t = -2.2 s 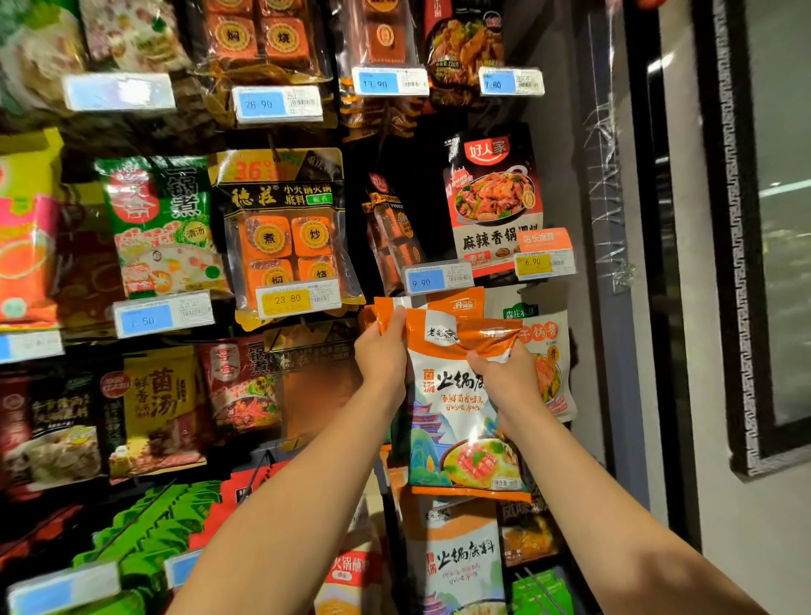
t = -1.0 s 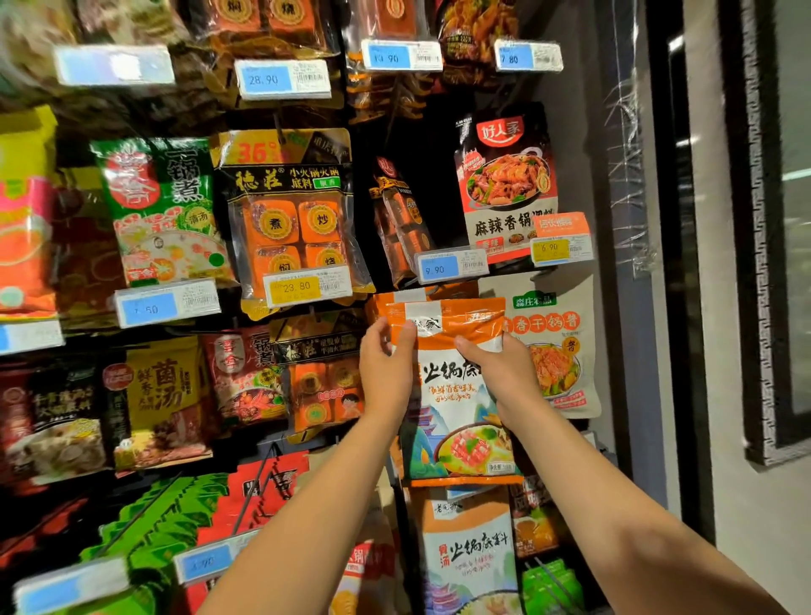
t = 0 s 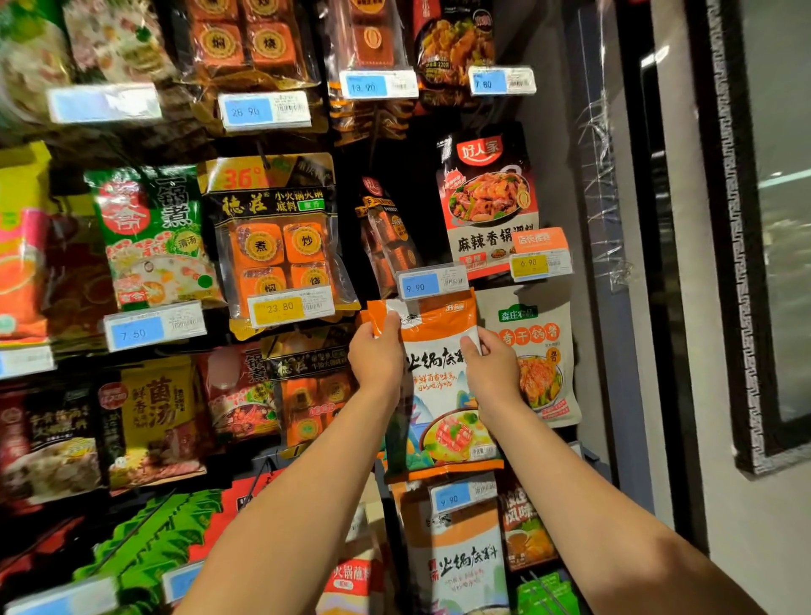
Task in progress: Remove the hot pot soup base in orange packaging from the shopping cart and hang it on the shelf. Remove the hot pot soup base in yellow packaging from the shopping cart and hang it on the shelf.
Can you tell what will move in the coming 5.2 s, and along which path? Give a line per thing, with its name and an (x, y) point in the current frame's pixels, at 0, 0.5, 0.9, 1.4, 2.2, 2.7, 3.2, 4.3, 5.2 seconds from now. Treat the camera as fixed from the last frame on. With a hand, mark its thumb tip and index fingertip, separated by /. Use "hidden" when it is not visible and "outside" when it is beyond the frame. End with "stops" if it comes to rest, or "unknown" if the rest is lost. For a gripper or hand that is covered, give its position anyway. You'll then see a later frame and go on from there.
orange and white soup base packets: (438, 385) (442, 386) (438, 392) (440, 386) (426, 378) (422, 376) stops
left hand: (391, 311)/(395, 337) (393, 314)/(396, 336) (396, 320)/(395, 345) (399, 305)/(399, 332) (410, 384)/(388, 384) (405, 400)/(384, 384) (447, 539)/(453, 533) outside outside
right hand: (468, 337)/(455, 335) (467, 336)/(456, 337) (463, 345)/(457, 342) (467, 336)/(454, 339) (459, 383)/(469, 366) (446, 394)/(452, 375) (515, 526)/(490, 522) outside outside

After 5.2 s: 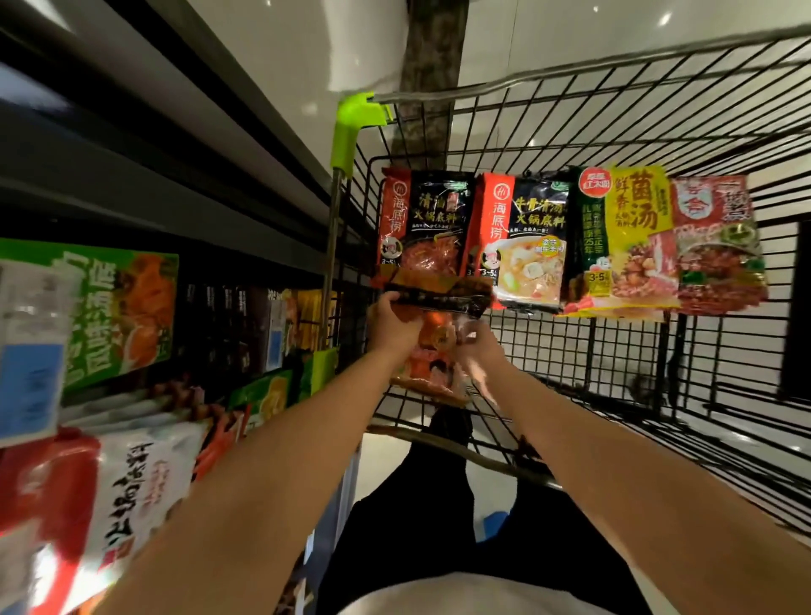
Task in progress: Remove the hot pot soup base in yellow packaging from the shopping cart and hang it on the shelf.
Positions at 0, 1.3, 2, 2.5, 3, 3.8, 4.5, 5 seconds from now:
yellow soup base packets with orange cubes: (433, 340) (418, 328) (425, 317) (514, 333) (471, 543) hidden hidden hidden
left hand: (421, 317)/(398, 294) (409, 303)/(376, 283) (401, 308)/(360, 289) (426, 302)/(397, 297) outside/(301, 507) unknown
right hand: (448, 357)/(459, 337) (438, 329)/(443, 335) (490, 337)/(499, 336) (578, 288)/(579, 268) outside/(526, 357) unknown

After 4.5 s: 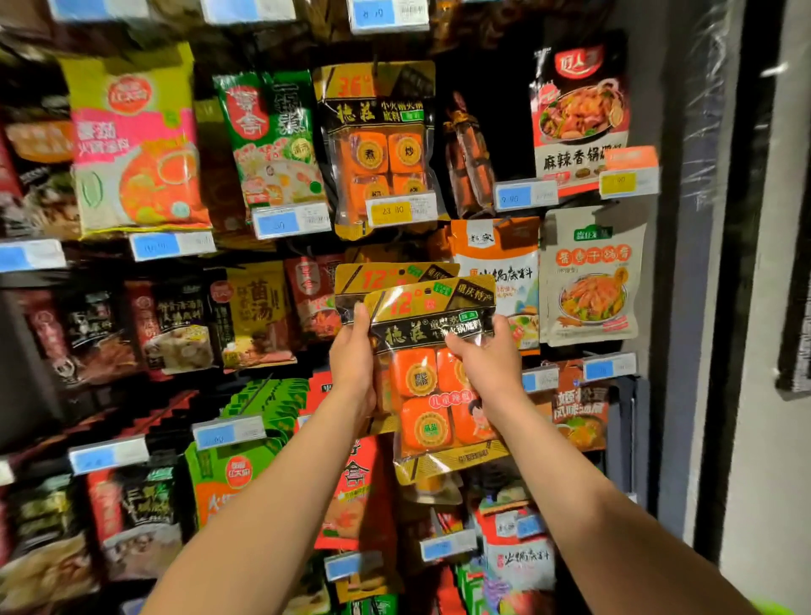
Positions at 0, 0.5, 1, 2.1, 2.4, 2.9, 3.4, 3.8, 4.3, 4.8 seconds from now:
yellow soup base packets with orange cubes: (433, 378) (430, 344) (427, 337) (422, 327) (417, 325) (413, 325) (409, 323) (410, 311) (409, 314) (405, 307)
left hand: (365, 303)/(380, 320) (374, 277)/(392, 298) (367, 258)/(377, 274) (363, 253)/(372, 276) (361, 247)/(370, 277) (348, 260)/(365, 276) (373, 256)/(378, 281) (368, 240)/(372, 271) (365, 248)/(373, 282) (391, 308)/(355, 297)
right hand: (450, 331)/(492, 308) (435, 298)/(472, 283) (432, 290)/(460, 276) (431, 283)/(460, 270) (428, 281)/(462, 266) (424, 281)/(466, 272) (418, 272)/(446, 269) (439, 263)/(447, 266) (431, 271)/(454, 272) (422, 297)/(445, 286)

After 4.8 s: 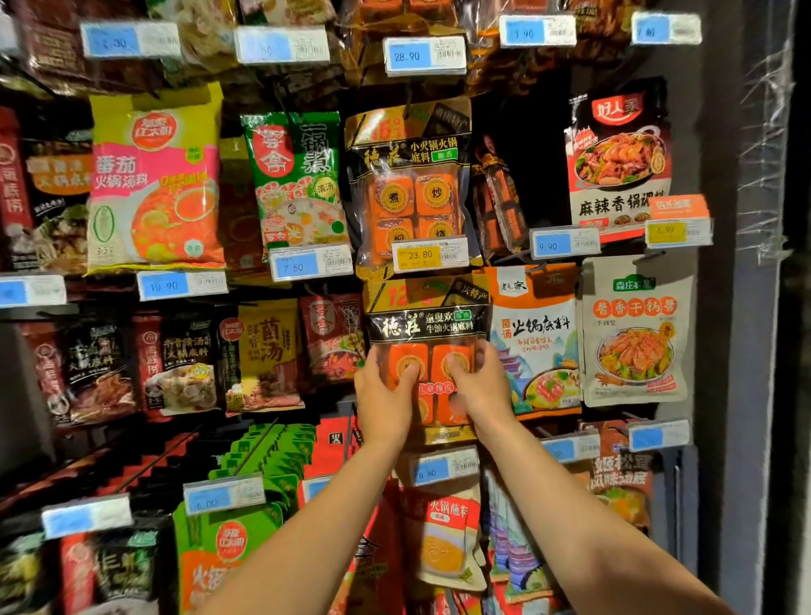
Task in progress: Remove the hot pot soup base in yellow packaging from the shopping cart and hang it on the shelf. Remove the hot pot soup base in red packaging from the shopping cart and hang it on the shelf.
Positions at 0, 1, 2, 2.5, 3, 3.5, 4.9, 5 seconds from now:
left hand: (413, 363)/(373, 348) (409, 400)/(382, 374) outside outside unknown
right hand: (447, 352)/(472, 339) (459, 387)/(480, 375) outside unknown

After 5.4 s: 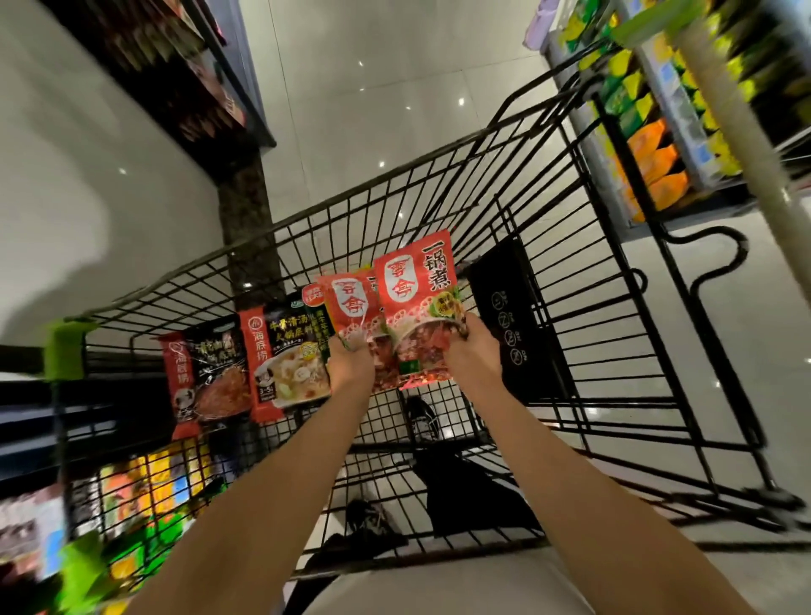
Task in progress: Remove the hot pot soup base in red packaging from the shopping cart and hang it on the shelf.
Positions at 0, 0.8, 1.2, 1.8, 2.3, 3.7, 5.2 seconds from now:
red soup base packet: (357, 327) (404, 305) (405, 306) (386, 313) (333, 307) hidden hidden
red soup base packets: (423, 308) (445, 297) (441, 299) (435, 290) (398, 307) hidden hidden
left hand: (355, 335)/(340, 332) (398, 302)/(374, 301) (402, 310)/(379, 305) (377, 320)/(358, 316) (343, 317)/(324, 318) unknown
right hand: (458, 337)/(448, 321) (441, 305)/(433, 309) (448, 314)/(444, 310) (455, 318)/(449, 299) (419, 330)/(420, 302) unknown

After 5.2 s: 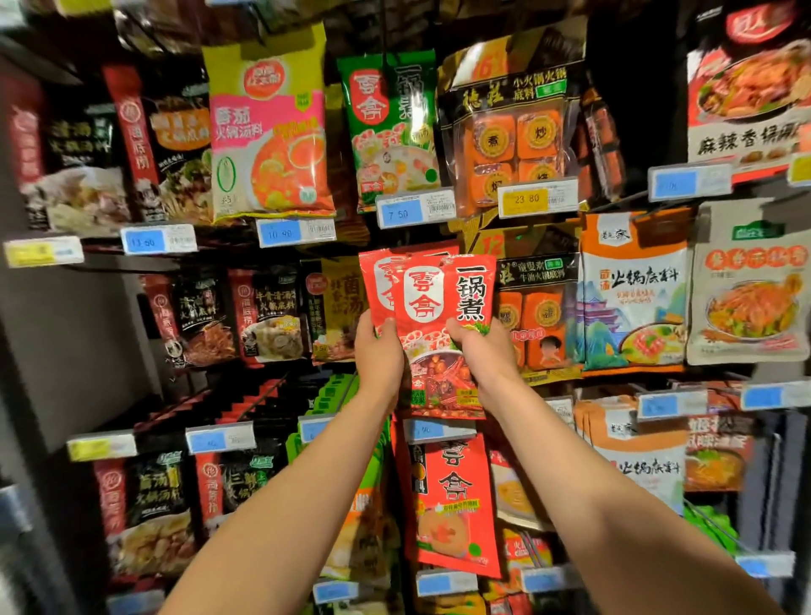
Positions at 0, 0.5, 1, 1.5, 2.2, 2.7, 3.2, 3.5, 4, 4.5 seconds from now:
red soup base packet: (384, 311) (378, 302) (371, 306) (382, 292) (387, 293) (384, 292) (382, 292) (377, 291) (374, 256) (374, 256)
red soup base packets: (444, 336) (440, 329) (435, 332) (444, 320) (447, 323) (442, 326) (433, 339) (428, 338) (421, 335) (421, 340)
left hand: (387, 315)/(390, 304) (381, 290)/(382, 287) (373, 266)/(379, 270) (385, 244)/(388, 256) (385, 252)/(388, 263) (392, 311)/(394, 317) (386, 306)/(388, 316) (387, 307)/(380, 316) (374, 308)/(382, 306) (365, 293)/(378, 296)
right hand: (443, 318)/(452, 315) (446, 315)/(452, 312) (443, 319)/(447, 312) (446, 307)/(453, 302) (452, 308)/(456, 305) (447, 310)/(453, 308) (440, 329)/(444, 319) (435, 327)/(437, 318) (430, 328)/(432, 316) (425, 328)/(431, 314)

